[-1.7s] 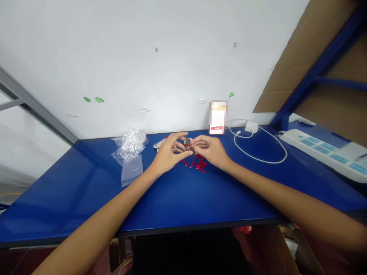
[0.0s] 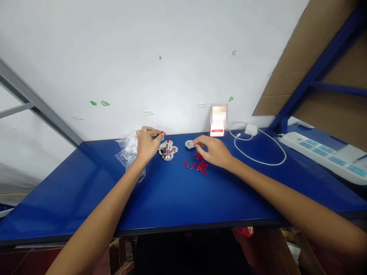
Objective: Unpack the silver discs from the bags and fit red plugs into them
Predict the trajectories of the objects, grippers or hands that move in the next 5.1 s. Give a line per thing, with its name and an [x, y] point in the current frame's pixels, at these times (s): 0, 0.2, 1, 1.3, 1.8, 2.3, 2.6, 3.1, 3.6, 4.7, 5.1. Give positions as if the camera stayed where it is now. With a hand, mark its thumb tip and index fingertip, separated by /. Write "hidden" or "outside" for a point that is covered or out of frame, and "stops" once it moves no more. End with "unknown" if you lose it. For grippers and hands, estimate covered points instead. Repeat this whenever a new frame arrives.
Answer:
silver disc: [190, 143] [190, 143] [190, 143] [190, 143] [190, 143] [190, 143] [191, 145] [192, 139] [188, 142] [184, 147] [185, 149]
red plug: [186, 163] [186, 163] [187, 165] [189, 149] [189, 146] [189, 146] [186, 144] [186, 144] [184, 142] [183, 147] [183, 148]
right hand: [198, 146]/[192, 146] [197, 148]/[192, 149] [187, 165]/[187, 167] [189, 151]/[189, 152] [189, 148]/[192, 146] [195, 147]/[191, 146] [195, 147]/[192, 147] [198, 139]/[194, 140] [195, 145]/[190, 143] [185, 152]/[184, 141] [187, 151]/[184, 144]

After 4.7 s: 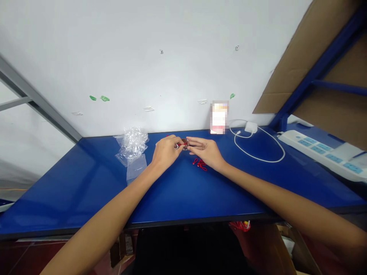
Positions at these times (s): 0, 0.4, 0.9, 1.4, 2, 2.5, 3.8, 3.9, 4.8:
silver disc: [186, 144] [186, 145] [189, 143] [193, 142] [189, 145] [189, 147] hidden hidden hidden
red plug: [185, 143] [185, 144] [189, 143] [194, 142] [193, 142] hidden hidden hidden hidden
red plug: hidden hidden hidden hidden hidden hidden [192, 160] [191, 158] [193, 149]
left hand: [181, 146]/[184, 147] [182, 146]/[184, 148] [192, 145]/[187, 145] [195, 151]/[190, 138] [195, 151]/[191, 139] [193, 149]/[192, 149] [179, 140]/[180, 139] [182, 143]/[184, 142] [193, 152]/[192, 152]
right hand: [186, 149]/[185, 138] [188, 147]/[185, 140] [191, 146]/[189, 142] [196, 139]/[195, 143] [196, 141]/[195, 145] [192, 146]/[191, 146] [195, 159]/[194, 162] [195, 157]/[194, 160] [192, 148]/[194, 148]

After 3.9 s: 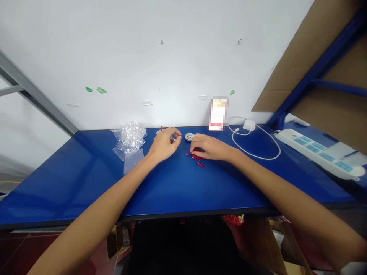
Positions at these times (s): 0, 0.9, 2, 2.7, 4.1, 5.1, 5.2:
silver disc: [189, 137] [189, 137] [190, 137] [190, 137] [190, 138] [190, 128] [190, 131]
red plug: [189, 154] [190, 145] [189, 145] [190, 145] [185, 139] [183, 136] [182, 134]
left hand: [180, 138]/[182, 137] [190, 147]/[189, 147] [189, 148]/[190, 147] [189, 147]/[190, 146] [185, 140]/[187, 141] [183, 137]/[184, 137] [182, 135]/[183, 135]
right hand: [192, 152]/[191, 155] [190, 143]/[192, 143] [190, 142]/[188, 133] [188, 143]/[188, 136] [191, 144]/[188, 142] [196, 132]/[191, 132] [195, 134]/[190, 135]

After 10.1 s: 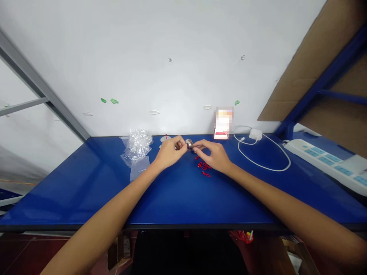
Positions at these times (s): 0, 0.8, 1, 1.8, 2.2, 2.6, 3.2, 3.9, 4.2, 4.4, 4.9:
silver disc: [189, 144] [168, 141] [168, 140] hidden hidden hidden hidden hidden hidden hidden hidden
left hand: [186, 146]/[184, 148] [167, 137]/[167, 137] [167, 137]/[169, 136] [191, 140]/[193, 148] [188, 143]/[188, 147] [189, 142]/[187, 146] [189, 142]/[187, 147] [188, 143]/[188, 147] stops
right hand: [196, 150]/[194, 147] [199, 150]/[193, 149] [199, 150]/[193, 149] [198, 148]/[191, 146] [201, 153]/[195, 153] [202, 156]/[198, 157] [204, 154]/[198, 158] [205, 152]/[200, 155] [206, 153]/[202, 156] [207, 154]/[204, 157] [203, 153]/[201, 152]

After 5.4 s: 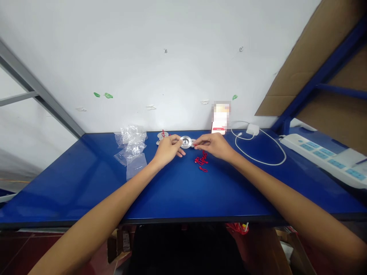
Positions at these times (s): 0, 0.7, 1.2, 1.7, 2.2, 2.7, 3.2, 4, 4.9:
silver disc: [185, 142] [186, 141] [188, 139] [189, 137] [190, 137] [192, 136] [194, 141] [193, 142] [197, 137]
red plug: [193, 145] [193, 142] [191, 141] [192, 139] [191, 139] [193, 138] [193, 140] [192, 142] [192, 138]
left hand: [186, 140]/[184, 142] [184, 140]/[185, 143] [186, 139]/[188, 139] [187, 139]/[189, 138] [189, 140]/[190, 138] [193, 144]/[195, 135] [192, 142]/[193, 140] [195, 144]/[192, 145] [185, 137]/[185, 138]
right hand: [195, 148]/[193, 145] [195, 143]/[190, 143] [193, 143]/[189, 143] [194, 142]/[190, 141] [195, 141]/[191, 140] [196, 139]/[193, 139] [196, 141]/[194, 144] [195, 144]/[194, 143] [195, 147]/[191, 130]

